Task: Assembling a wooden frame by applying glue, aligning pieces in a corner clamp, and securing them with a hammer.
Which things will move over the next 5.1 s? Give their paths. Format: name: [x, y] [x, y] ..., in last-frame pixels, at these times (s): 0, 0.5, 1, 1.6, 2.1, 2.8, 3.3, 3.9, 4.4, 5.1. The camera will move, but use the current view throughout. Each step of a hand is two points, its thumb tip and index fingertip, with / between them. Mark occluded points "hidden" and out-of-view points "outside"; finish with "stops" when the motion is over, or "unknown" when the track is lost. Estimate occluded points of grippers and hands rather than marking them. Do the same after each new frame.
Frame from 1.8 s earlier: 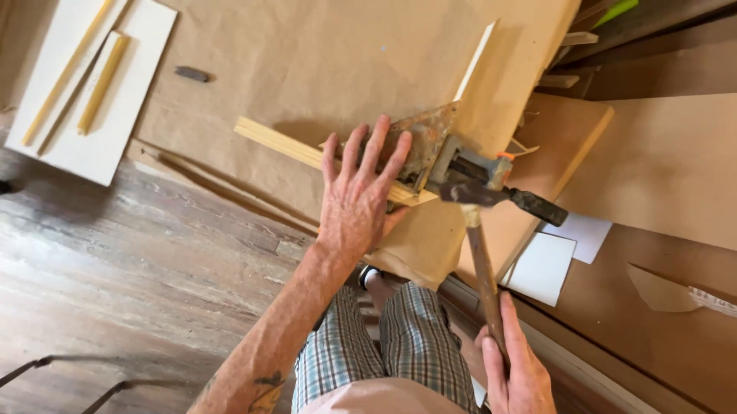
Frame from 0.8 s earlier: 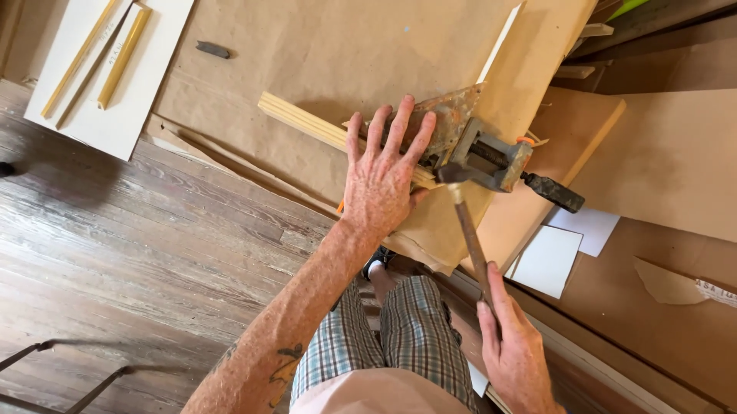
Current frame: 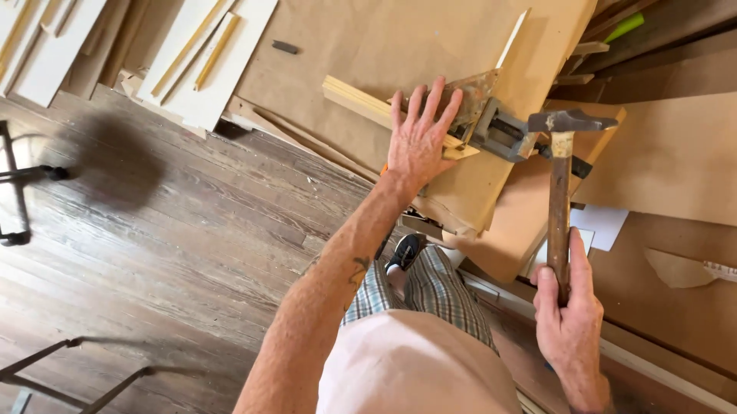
hammer with wooden handle: [560, 184] [524, 174] [508, 157] [499, 157] [495, 157] [505, 148] outside outside outside outside
metal corner clamp with screw handles: [497, 131] [497, 131] [497, 131] [497, 131] [497, 131] [497, 131] [497, 131] [469, 151] [468, 157] [470, 166]
left hand: [457, 169]/[458, 90] [448, 162]/[459, 83] [446, 164]/[457, 84] [445, 165]/[457, 83] [445, 164]/[458, 83] [446, 161]/[458, 83] [471, 160]/[460, 82] [401, 223]/[379, 231] [398, 220]/[382, 238] [387, 230]/[385, 246]
right hand: [546, 276]/[578, 234] [512, 261]/[526, 224] [502, 251]/[517, 212] [496, 248]/[510, 213] [496, 246]/[505, 209] [503, 241]/[515, 201] [620, 107]/[631, 69] outside [529, 177]/[559, 171] [535, 187]/[537, 184]

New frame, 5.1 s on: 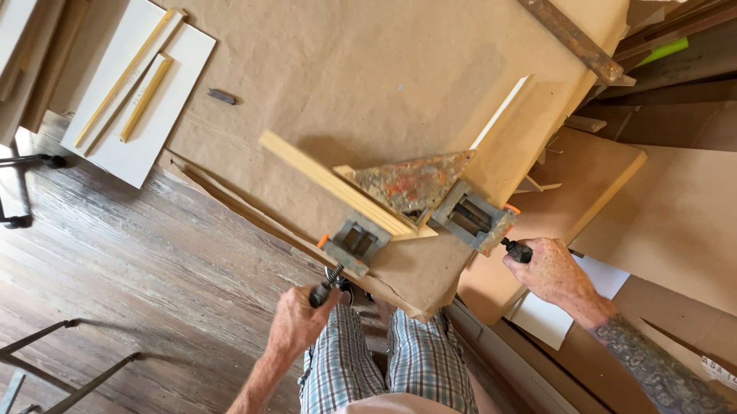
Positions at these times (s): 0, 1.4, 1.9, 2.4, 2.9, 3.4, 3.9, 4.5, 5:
paint-stained triangular block: [412, 182] [412, 182] [412, 182] [412, 182] [412, 182] [412, 182] [413, 177] [362, 106] [350, 109]
L-shaped gold frame corner: [492, 124] [492, 124] [492, 124] [492, 124] [492, 124] [492, 124] [492, 124] [492, 124] [455, 147]
metal corner clamp with screw handles: [443, 219] [436, 214] [434, 215] [434, 217] [433, 216] [441, 213] [443, 214] [429, 200] [429, 200]
left hand: [333, 294]/[333, 308] [310, 317]/[327, 330] [312, 324]/[303, 309] [309, 321]/[306, 314] [295, 310]/[321, 328] [410, 242]/[356, 172] [414, 227]/[394, 150] [361, 145]/[346, 84] [385, 224]/[393, 201]
right hand: [506, 262]/[511, 253] [533, 259]/[535, 260] [544, 249]/[529, 262] [544, 256]/[530, 251] [538, 270]/[545, 252] [548, 265]/[547, 254] [545, 268]/[544, 256] [566, 232]/[571, 222] [456, 147]/[472, 144]

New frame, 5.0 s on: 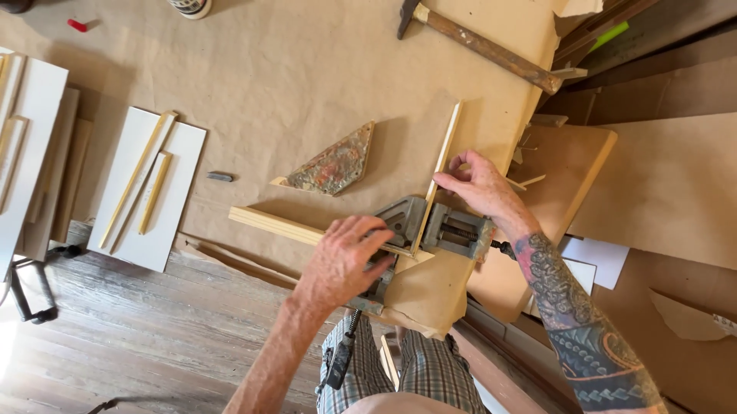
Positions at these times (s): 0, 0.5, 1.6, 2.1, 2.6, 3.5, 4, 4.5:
L-shaped gold frame corner: [433, 187] [519, 361] hidden hidden hidden outside [43, 198] [49, 183]
left hand: [389, 259]/[391, 238] [410, 294]/[418, 264] outside outside outside [78, 332]/[54, 324] [129, 257]/[115, 248] [138, 250]/[120, 240]
right hand: [436, 179]/[451, 171] [478, 177]/[459, 157] outside unknown

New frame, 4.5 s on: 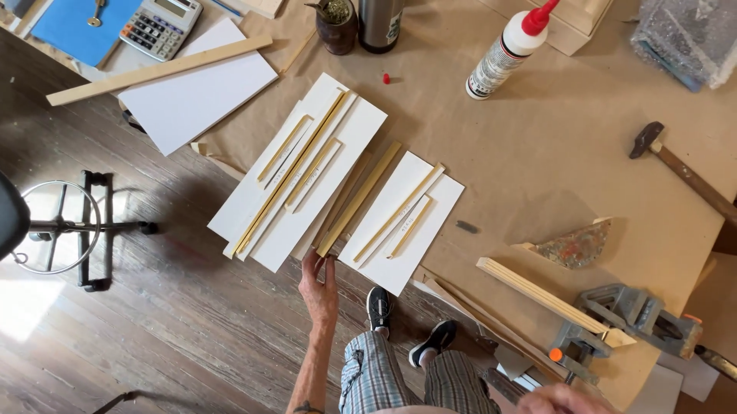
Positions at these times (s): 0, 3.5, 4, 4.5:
left hand: [331, 263]/[317, 250] outside outside outside

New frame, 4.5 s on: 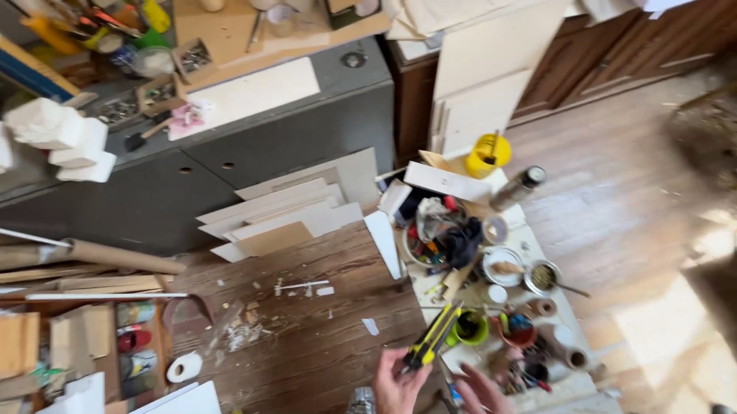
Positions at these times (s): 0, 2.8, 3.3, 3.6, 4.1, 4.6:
yellow and black utility knife: [431, 338] hidden hidden hidden outside outside
flat wooden plank: [458, 279] [460, 276] outside outside outside outside
left hand: [430, 365]/[411, 355] [551, 273]/[557, 245] outside outside outside outside

